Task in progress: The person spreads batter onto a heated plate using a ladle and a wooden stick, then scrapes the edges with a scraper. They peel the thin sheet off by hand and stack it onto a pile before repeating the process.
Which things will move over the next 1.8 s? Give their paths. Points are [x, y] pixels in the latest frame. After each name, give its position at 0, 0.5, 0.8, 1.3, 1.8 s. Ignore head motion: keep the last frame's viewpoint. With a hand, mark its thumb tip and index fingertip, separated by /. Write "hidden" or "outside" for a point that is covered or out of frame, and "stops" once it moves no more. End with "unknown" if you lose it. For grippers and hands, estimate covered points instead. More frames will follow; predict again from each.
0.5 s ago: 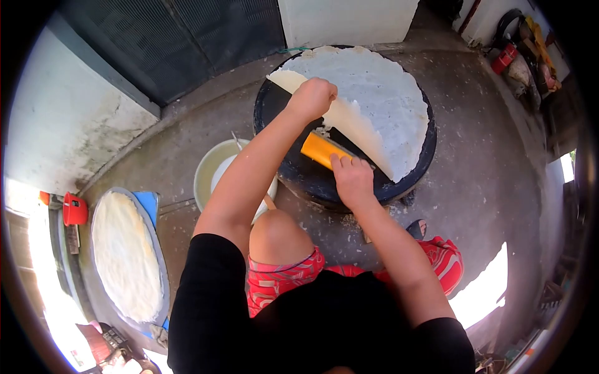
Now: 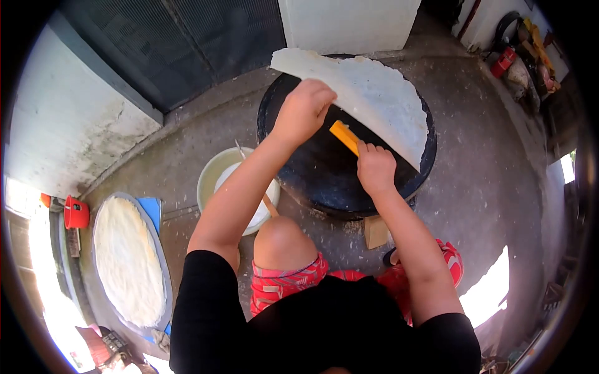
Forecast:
thin round white pancake sheet: [370, 98] [352, 123] [359, 123] [374, 88] [334, 139]
yellow-handled scraper: [348, 139] [347, 225] [341, 236] [351, 236] [361, 234]
left hand: [328, 100]/[333, 96] [309, 172]/[315, 153] [347, 197]/[361, 181] [343, 129]/[349, 124] [273, 158]/[251, 150]
right hand: [363, 156]/[361, 146] [368, 243]/[366, 230] [361, 251]/[359, 242] [371, 252]/[369, 243] [377, 248]/[376, 234]

